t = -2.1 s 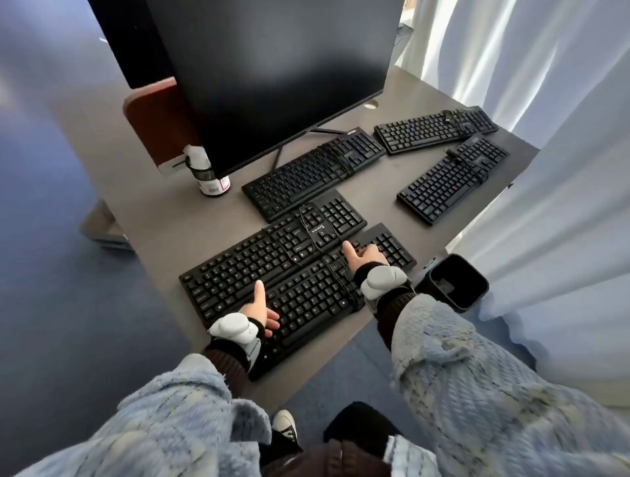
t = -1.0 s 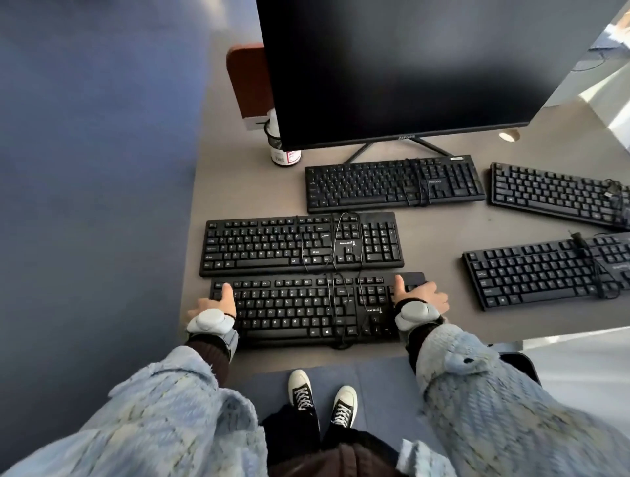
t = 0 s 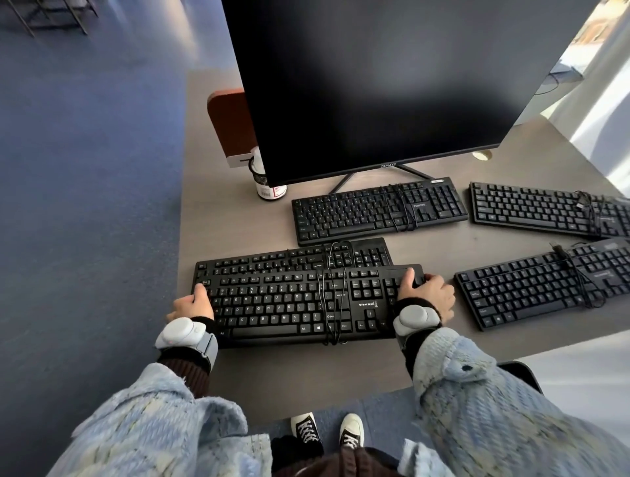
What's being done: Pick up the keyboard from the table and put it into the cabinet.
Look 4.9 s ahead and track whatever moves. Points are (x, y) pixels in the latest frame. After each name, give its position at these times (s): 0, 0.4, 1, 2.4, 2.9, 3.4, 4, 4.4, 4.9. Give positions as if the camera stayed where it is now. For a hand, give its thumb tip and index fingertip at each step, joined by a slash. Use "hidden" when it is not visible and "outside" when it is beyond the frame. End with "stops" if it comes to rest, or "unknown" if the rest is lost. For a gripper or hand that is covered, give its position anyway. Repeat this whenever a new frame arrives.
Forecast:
black keyboard with wrapped cable: (307, 305) (297, 277) (296, 274) (207, 341) outside outside hidden hidden hidden
left hand: (197, 287)/(196, 304) (199, 268)/(201, 290) (214, 269)/(191, 286) (39, 436)/outside outside unknown
right hand: (412, 271)/(429, 282) (388, 245)/(406, 251) (379, 251)/(396, 261) (298, 231)/(321, 222) outside/(66, 279) outside outside unknown

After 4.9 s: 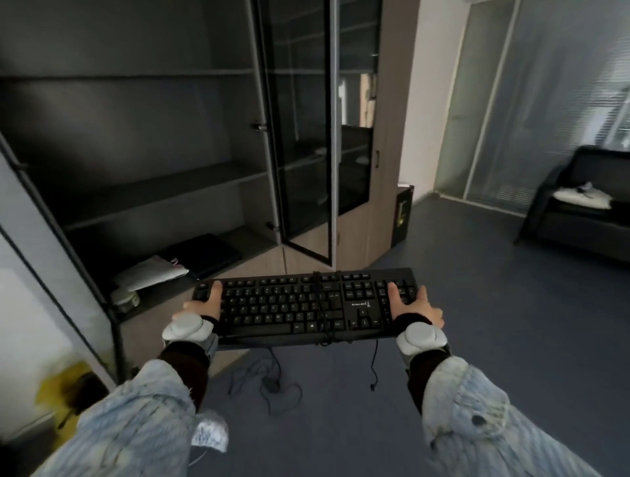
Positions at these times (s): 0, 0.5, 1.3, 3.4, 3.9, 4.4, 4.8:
black keyboard with wrapped cable: (305, 305) (246, 245) (164, 169) (133, 197) (137, 202) (134, 193) (122, 193)
black keyboard with loosely wrapped cable: (305, 341) (254, 257) (192, 169) (140, 194) (144, 194) stops
left hand: (218, 280)/(200, 311) (175, 223)/(158, 258) (111, 147)/(96, 172) unknown
right hand: (390, 283)/(421, 287) (309, 206)/(328, 212) (228, 131)/(241, 136) (174, 163)/(185, 165) (177, 170)/(192, 170) (169, 163)/(181, 160) (167, 186)/(173, 182)

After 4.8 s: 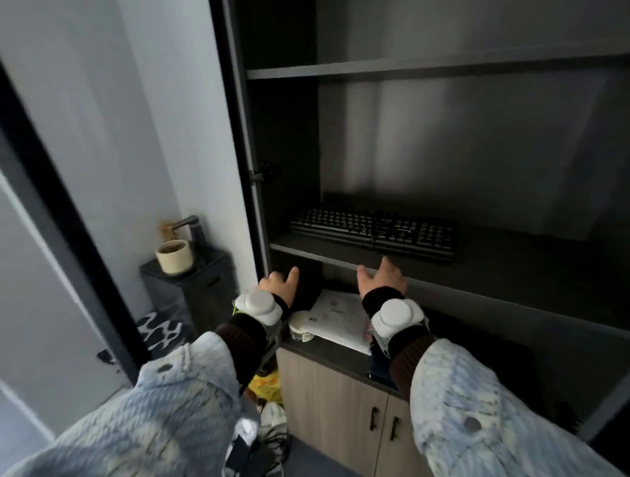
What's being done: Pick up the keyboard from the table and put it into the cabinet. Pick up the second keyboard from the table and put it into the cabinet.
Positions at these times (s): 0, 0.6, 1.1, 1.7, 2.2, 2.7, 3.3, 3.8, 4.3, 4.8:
left hand: (294, 272)/(283, 274) outside outside outside outside outside outside outside outside outside
right hand: (360, 265)/(386, 258) (48, 437)/(77, 437) outside outside outside outside outside outside outside outside

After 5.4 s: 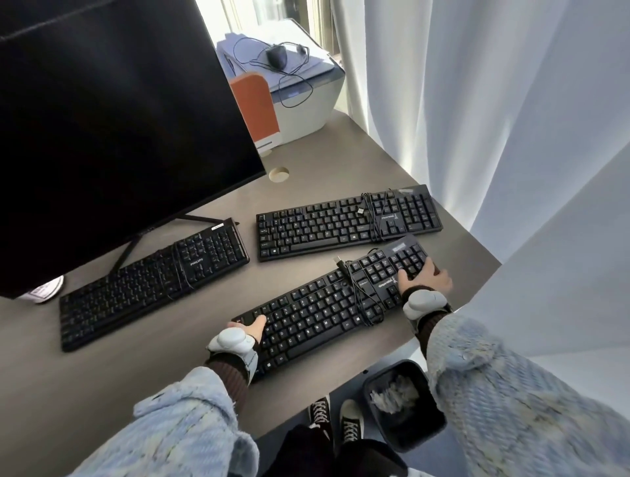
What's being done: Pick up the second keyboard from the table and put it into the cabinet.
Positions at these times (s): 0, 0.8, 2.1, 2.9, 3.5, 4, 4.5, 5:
black keyboard with white sticker: (333, 303) (336, 236) (341, 224) (296, 244) (112, 362) outside outside outside
black keyboard with bundled cable: (348, 221) (348, 221) hidden hidden (121, 420) hidden hidden hidden
left hand: (259, 312)/(226, 327) (255, 231)/(230, 240) (273, 211)/(249, 212) (187, 230)/(175, 241) outside unknown
right hand: (403, 271)/(430, 261) (425, 213)/(454, 220) (427, 206)/(442, 201) (401, 199)/(419, 196) (205, 266)/(240, 246) outside outside outside

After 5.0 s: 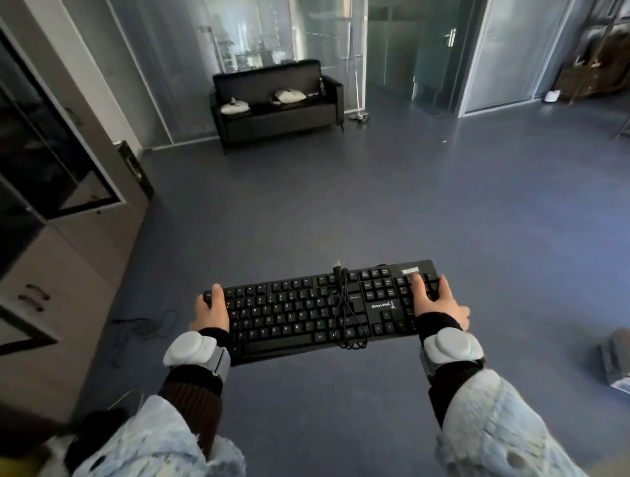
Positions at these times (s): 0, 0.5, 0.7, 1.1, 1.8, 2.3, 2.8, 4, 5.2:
black keyboard with white sticker: (323, 310) (251, 235) (235, 221) (212, 190) (136, 186) (29, 168) outside outside outside
black keyboard with bundled cable: hidden hidden hidden (208, 219) (143, 206) (42, 187) hidden outside outside
left hand: (211, 286)/(208, 298) (162, 225)/(161, 239) (150, 214)/(151, 229) (131, 189)/(137, 220) (54, 202)/(54, 220) outside outside outside outside
right hand: (417, 274)/(442, 274) (317, 202)/(339, 204) (294, 187)/(314, 190) (256, 157)/(271, 160) (168, 152)/(178, 154) (67, 135)/(79, 136) outside outside outside

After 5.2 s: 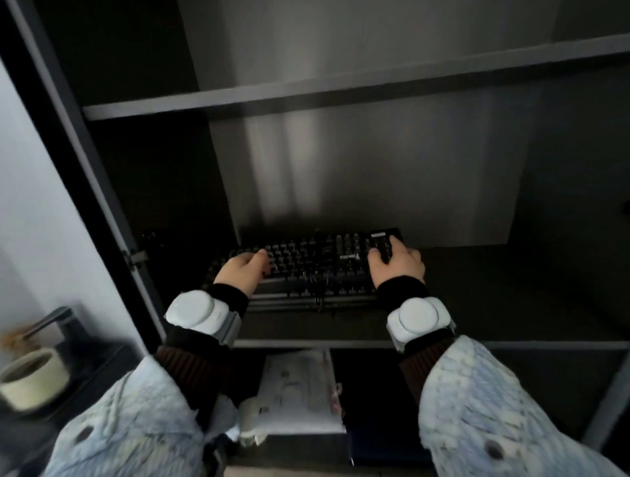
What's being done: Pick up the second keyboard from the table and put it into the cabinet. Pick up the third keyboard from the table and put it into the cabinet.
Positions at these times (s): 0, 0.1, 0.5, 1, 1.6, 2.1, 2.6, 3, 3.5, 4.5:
left hand: (267, 247)/(274, 265) (263, 272)/(277, 289) (223, 453)/outside unknown
right hand: (374, 247)/(393, 235) (372, 261)/(387, 248) (322, 388)/(322, 369) unknown

